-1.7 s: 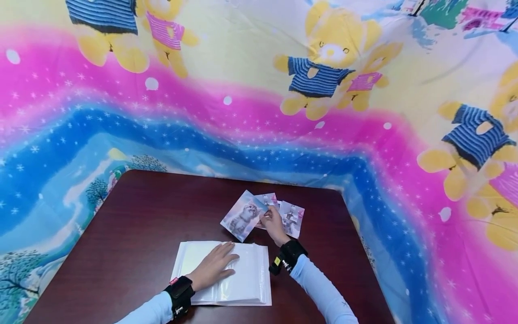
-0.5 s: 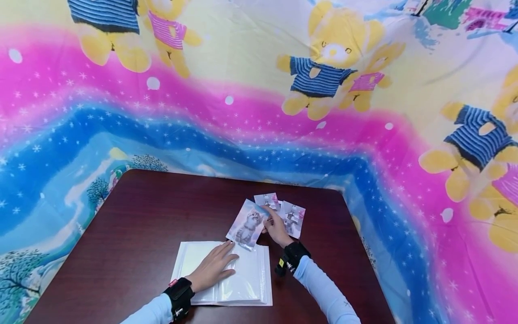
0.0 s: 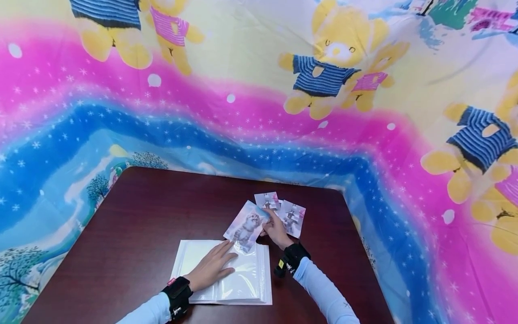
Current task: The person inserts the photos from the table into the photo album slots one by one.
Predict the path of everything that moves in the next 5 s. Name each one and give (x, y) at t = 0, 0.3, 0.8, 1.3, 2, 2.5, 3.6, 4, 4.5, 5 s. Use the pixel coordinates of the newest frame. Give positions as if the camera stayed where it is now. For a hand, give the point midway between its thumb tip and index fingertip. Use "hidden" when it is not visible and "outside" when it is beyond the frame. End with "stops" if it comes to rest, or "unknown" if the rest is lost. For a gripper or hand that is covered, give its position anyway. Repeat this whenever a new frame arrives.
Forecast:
kitten photo: (246, 227) (247, 225) (246, 226) (242, 233) (240, 248) (241, 258) (244, 266) (243, 265) (237, 262) hidden
left hand: (235, 263) (235, 263) (235, 263) (235, 271) (236, 293) (235, 292) (238, 288) (239, 279) (236, 265) (220, 247)
right hand: (263, 216) (262, 215) (257, 213) (251, 218) (245, 229) (246, 240) (248, 243) (248, 234) (241, 235) (224, 248)

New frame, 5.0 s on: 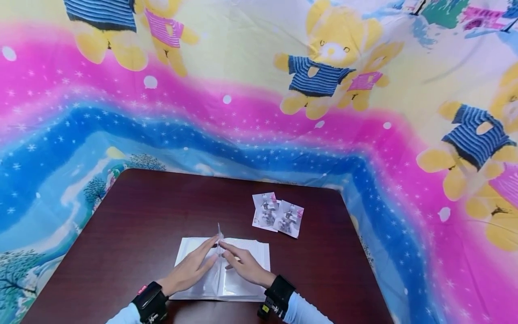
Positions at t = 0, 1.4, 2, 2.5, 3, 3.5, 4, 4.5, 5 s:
gray photo with pink corner: (289, 219) (289, 219) (289, 219) (288, 218) (287, 217) (280, 214) (250, 232) (239, 244) (246, 231)
left hand: (217, 247) (226, 268) (234, 270) (233, 271) (234, 271) (235, 271) (230, 246) (225, 246) (226, 252)
right hand: (222, 248) (248, 256) (297, 230) (296, 233) (296, 228) (288, 227) (262, 249) (251, 252) (260, 229)

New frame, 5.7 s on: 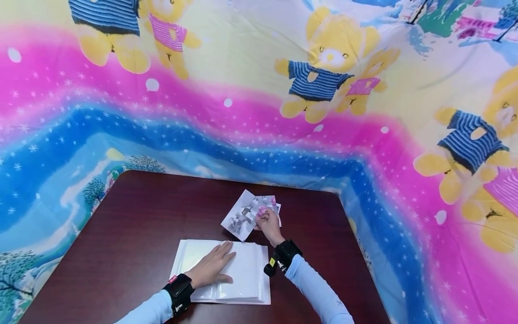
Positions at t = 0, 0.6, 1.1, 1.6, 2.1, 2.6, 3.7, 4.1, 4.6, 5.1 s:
gray photo with pink corner: (244, 215) (245, 215) (244, 222) (244, 225) (242, 227) (240, 233) (240, 257) (240, 267) (240, 267) (225, 261)
left hand: (233, 268) (233, 268) (233, 268) (233, 268) (234, 269) (238, 283) (239, 291) (239, 290) (240, 288) (220, 248)
right hand: (258, 217) (259, 218) (261, 215) (259, 214) (252, 215) (249, 219) (246, 237) (245, 243) (245, 239) (231, 245)

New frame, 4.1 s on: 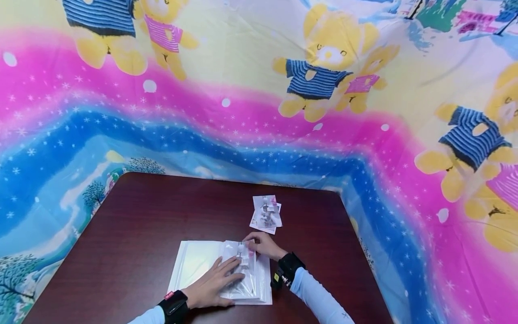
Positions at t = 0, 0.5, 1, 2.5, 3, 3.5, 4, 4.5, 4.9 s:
gray photo with pink corner: (240, 267) (240, 268) (225, 262) hidden hidden hidden hidden hidden hidden
left hand: (239, 291) (240, 289) (220, 248) (222, 268) (235, 283) (235, 284) (235, 283) (234, 280) (231, 258)
right hand: (245, 244) (245, 239) (231, 246) (251, 260) (276, 227) (276, 223) (276, 221) (277, 223) (267, 232)

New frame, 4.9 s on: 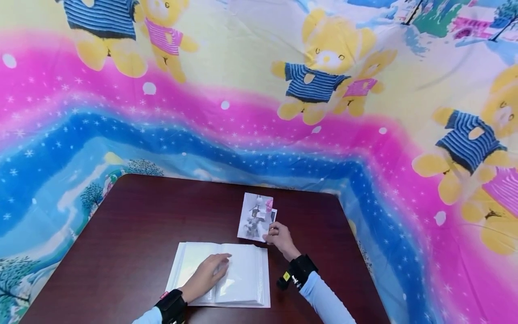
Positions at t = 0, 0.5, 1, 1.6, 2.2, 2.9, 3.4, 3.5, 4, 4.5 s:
gray photo with pink corner: (256, 217) (237, 244) (235, 248) (241, 245) (246, 221) (246, 226) (245, 228) stops
left hand: (229, 261) (221, 248) (219, 251) (224, 261) (233, 268) (233, 270) (233, 269) (233, 269) (234, 272) (239, 294)
right hand: (266, 234) (251, 261) (248, 257) (258, 235) (265, 221) (265, 224) (262, 217) (262, 217) (256, 215) (255, 212)

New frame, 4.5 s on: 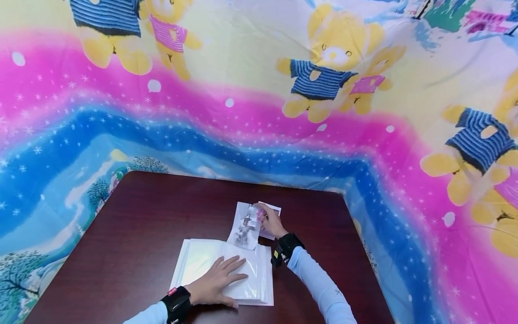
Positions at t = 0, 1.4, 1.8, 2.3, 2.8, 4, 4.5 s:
gray photo with pink corner: (245, 226) (243, 269) (241, 267) (211, 262) hidden hidden hidden
left hand: (243, 292) (242, 292) (241, 275) (213, 240) (196, 249) (238, 281) (237, 283)
right hand: (259, 211) (249, 242) (249, 237) (219, 260) (221, 273) (273, 233) (272, 232)

